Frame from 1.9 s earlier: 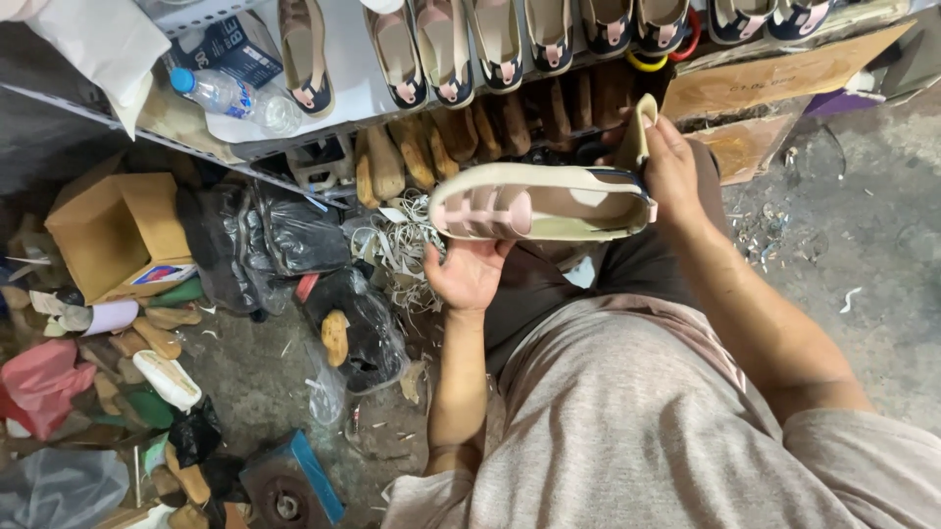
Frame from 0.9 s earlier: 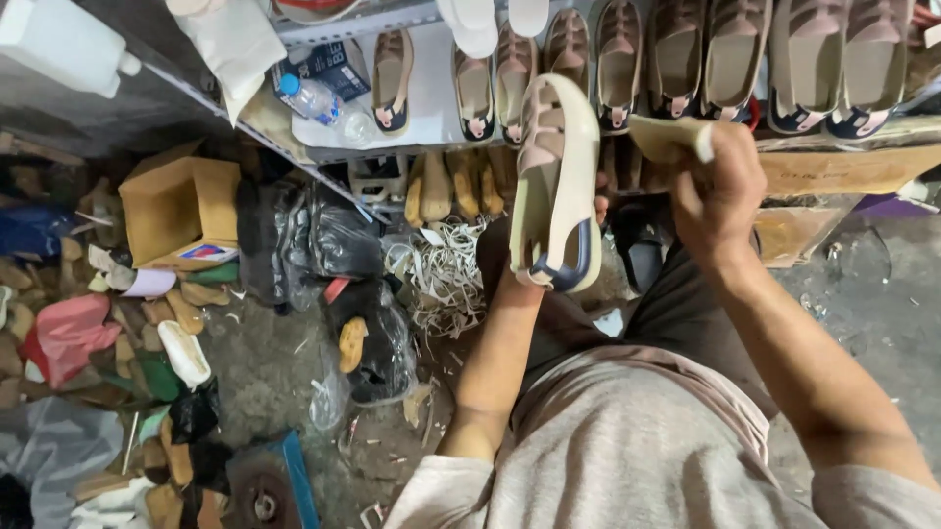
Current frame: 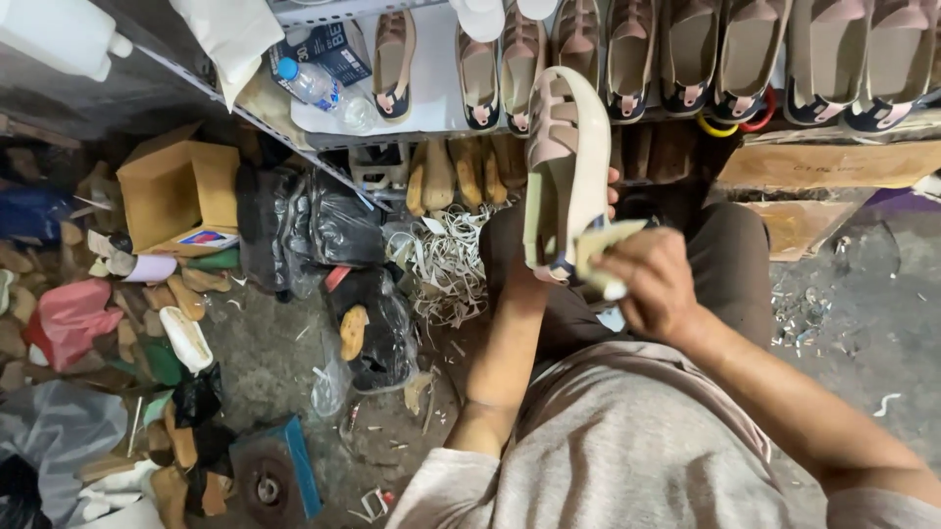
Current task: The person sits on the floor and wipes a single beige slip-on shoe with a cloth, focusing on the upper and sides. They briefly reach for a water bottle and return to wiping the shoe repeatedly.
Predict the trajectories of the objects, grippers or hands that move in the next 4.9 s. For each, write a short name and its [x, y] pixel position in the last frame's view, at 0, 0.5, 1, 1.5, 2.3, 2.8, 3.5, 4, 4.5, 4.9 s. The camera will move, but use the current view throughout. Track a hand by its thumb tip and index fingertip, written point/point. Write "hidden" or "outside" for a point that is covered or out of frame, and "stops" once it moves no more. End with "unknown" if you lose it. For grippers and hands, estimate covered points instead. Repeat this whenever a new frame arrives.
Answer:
beige slip-on shoe with pink straps: [568, 173] [567, 158] [553, 163] [563, 171] [415, 90] [424, 54] [434, 49] stops
beige slip-on shoe with pink straps: [393, 65] [393, 65] [393, 65] [393, 65] [393, 65] [393, 65] [385, 53] [444, 168] [490, 191] [532, 194]
yellowish wiping cloth: [603, 253] [594, 266] [625, 266] [566, 282] [423, 144] [405, 116] [384, 84] [469, 266] [582, 137] [597, 146]
left hand: [569, 174]/[615, 173] [546, 165]/[601, 171] [528, 149]/[592, 163] [524, 156]/[585, 176] [477, 338]/[486, 319] [351, 351]/[418, 296] [370, 178]/[371, 183] [417, 190]/[450, 180] [451, 198]/[532, 231] [488, 188]/[551, 212]
right hand: [617, 290]/[595, 255] [614, 292]/[589, 268] [654, 276]/[634, 258] [582, 309]/[568, 297] [438, 159]/[439, 153] [436, 102]/[442, 100] [402, 95]/[402, 95] [493, 255]/[468, 247] [592, 109]/[590, 119] [601, 123]/[605, 111]

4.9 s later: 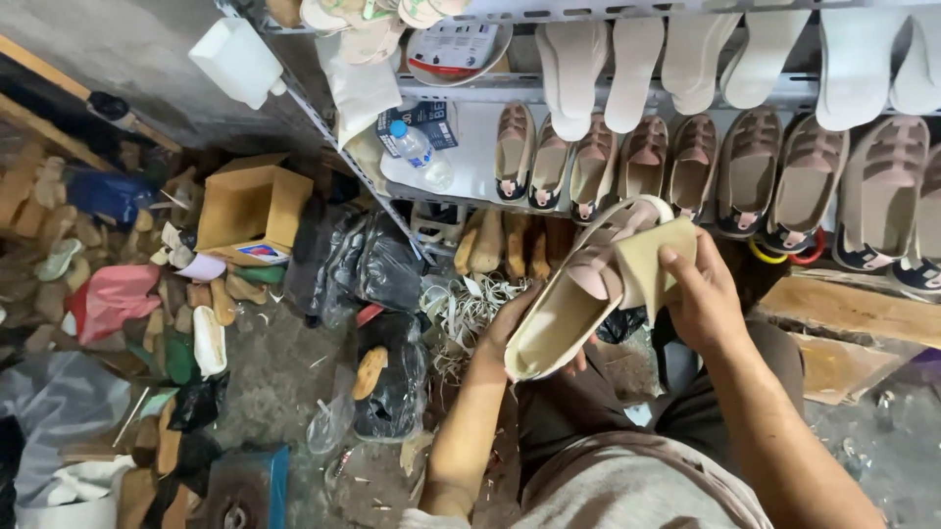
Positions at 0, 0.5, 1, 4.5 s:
beige slip-on shoe with pink straps: [585, 291] [611, 282] [636, 279] [669, 290]
yellowish wiping cloth: [654, 264] [755, 262] [749, 265] [746, 294]
left hand: [546, 277]/[599, 311] [583, 270]/[623, 308] [629, 280]/[667, 322] unknown
right hand: [661, 247]/[666, 237] [767, 269]/[775, 270] [762, 272]/[760, 260] [754, 281]/[746, 275]

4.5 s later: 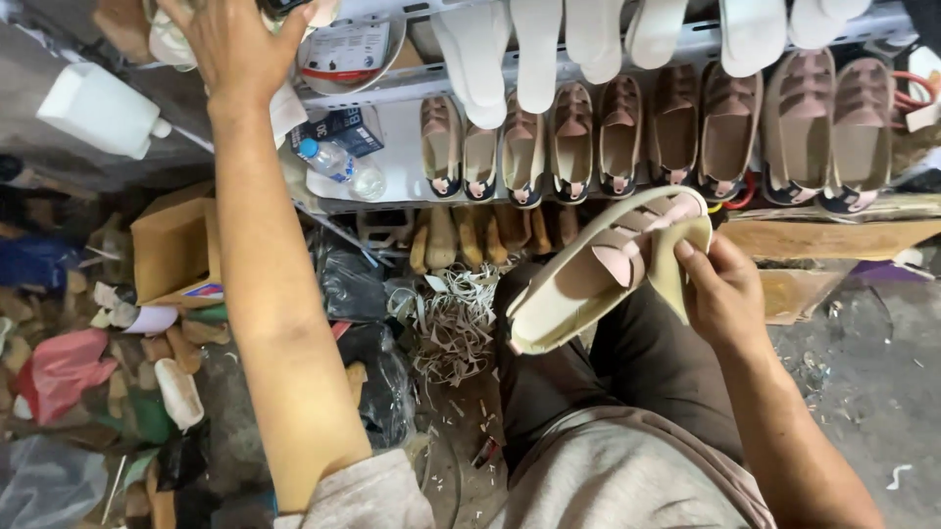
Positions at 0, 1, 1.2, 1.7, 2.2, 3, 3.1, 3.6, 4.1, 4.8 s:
beige slip-on shoe with pink straps: [606, 270] [570, 259] [571, 258] [577, 260] [579, 273] [574, 263] [576, 264] [583, 266] [583, 268] [594, 281]
yellowish wiping cloth: [678, 262] [729, 199] [674, 192] [633, 239] [651, 249] [616, 267] [653, 236] [670, 213] [626, 270] [681, 223]
right hand: [682, 248]/[674, 242] [749, 200]/[745, 195] [688, 220]/[685, 209] [631, 274]/[630, 256] [675, 242]/[711, 222] [627, 280]/[614, 267] [647, 245]/[640, 222] [690, 236]/[694, 231] [647, 290]/[634, 275] [685, 251]/[682, 232]

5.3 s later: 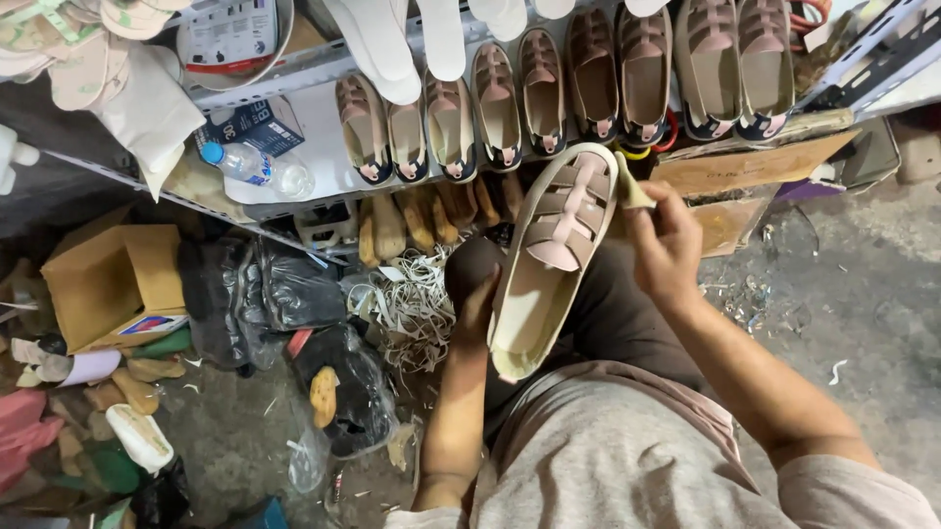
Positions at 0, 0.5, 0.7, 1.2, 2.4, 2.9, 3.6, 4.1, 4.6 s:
beige slip-on shoe with pink straps: [551, 260] [576, 256] [584, 257] [579, 261] [577, 262] [567, 268] [566, 276] stops
yellowish wiping cloth: [631, 188] [640, 198] [647, 175] [609, 174] [619, 172] [623, 195] [568, 242] [611, 196] [580, 214]
left hand: [520, 297]/[542, 263] [532, 266]/[537, 243] [537, 279]/[551, 287] [542, 290]/[554, 252] [540, 297]/[544, 250] [534, 295]/[541, 241] [529, 289]/[546, 246] [525, 310]/[544, 247] [531, 304]/[547, 246]
right hand: [636, 203]/[629, 188] [645, 194]/[636, 190] [651, 164]/[638, 155] [628, 203]/[610, 188] [648, 192]/[630, 176] [642, 192]/[627, 177] [578, 264]/[571, 238] [636, 201]/[612, 198] [612, 240]/[585, 226]

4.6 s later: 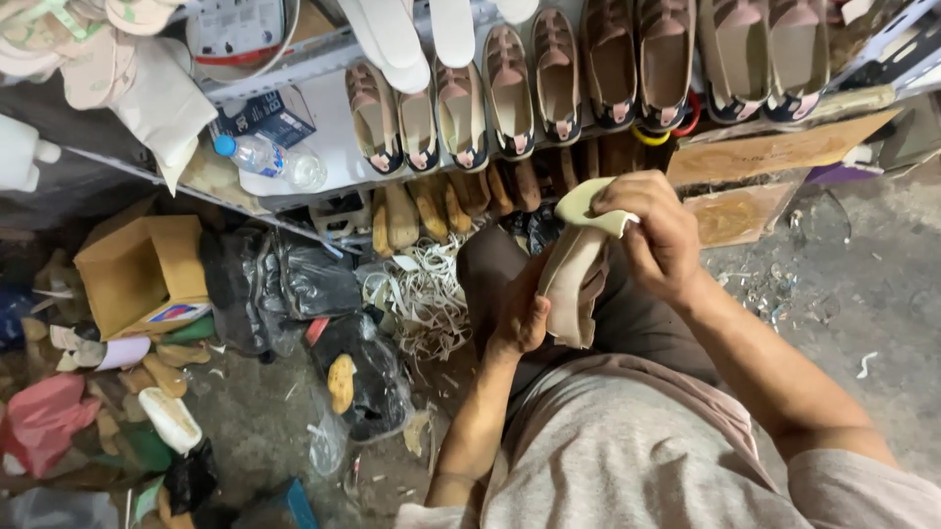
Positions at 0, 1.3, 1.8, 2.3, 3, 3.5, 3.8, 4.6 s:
beige slip-on shoe with pink straps: [575, 276] [570, 283] [571, 281] [570, 280] [578, 288] [576, 267] [570, 255] [579, 265]
yellowish wiping cloth: [591, 207] [598, 227] [606, 195] [588, 228] [580, 189] [562, 215] [554, 248] [563, 208]
left hand: [541, 299]/[558, 239] [529, 322]/[557, 255] [527, 325]/[549, 257] [541, 321]/[555, 250] [553, 252]/[574, 231] [552, 249]/[567, 236] [542, 245]/[565, 240] [542, 250]/[567, 229]
right hand: [624, 234]/[596, 220] [635, 256]/[603, 232] [639, 201]/[609, 196] [616, 250]/[596, 229] [591, 245]/[570, 220] [590, 259]/[559, 244] [588, 285]/[559, 273] [589, 233]/[567, 222]

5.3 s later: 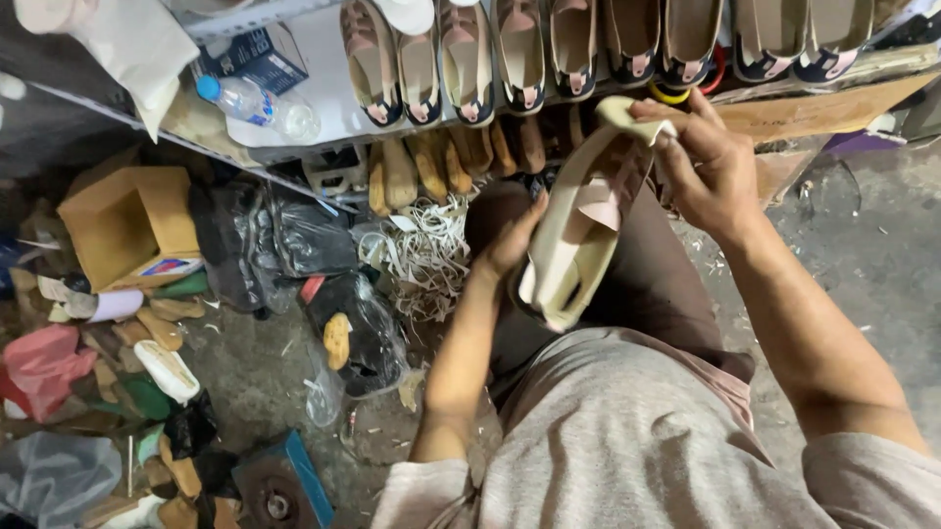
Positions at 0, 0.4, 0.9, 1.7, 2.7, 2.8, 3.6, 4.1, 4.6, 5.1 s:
beige slip-on shoe with pink straps: [585, 223] [576, 220] [556, 220] stops
yellowish wiping cloth: [634, 119] [601, 190] [619, 173] [611, 166] [575, 143] [574, 142] [567, 147] stops
clear water bottle with blue cap: [257, 106] [257, 106] [257, 106] [247, 115] [456, 131] [458, 127] [445, 123] [447, 125] [442, 120] [415, 135]
left hand: [544, 195]/[580, 215] [561, 186]/[574, 180] [293, 109]/[247, 128] [260, 108]/[202, 118] [510, 132]/[532, 104] [511, 131]/[535, 104] [502, 131]/[530, 104] [500, 130]/[522, 102] [503, 135]/[528, 107] [448, 141]/[403, 105]
right hand: [657, 136]/[638, 121] [595, 214]/[585, 194] [636, 172]/[628, 173] [628, 158]/[618, 148] [595, 138]/[588, 117] [595, 138]/[588, 117] [594, 143]/[589, 123] stops

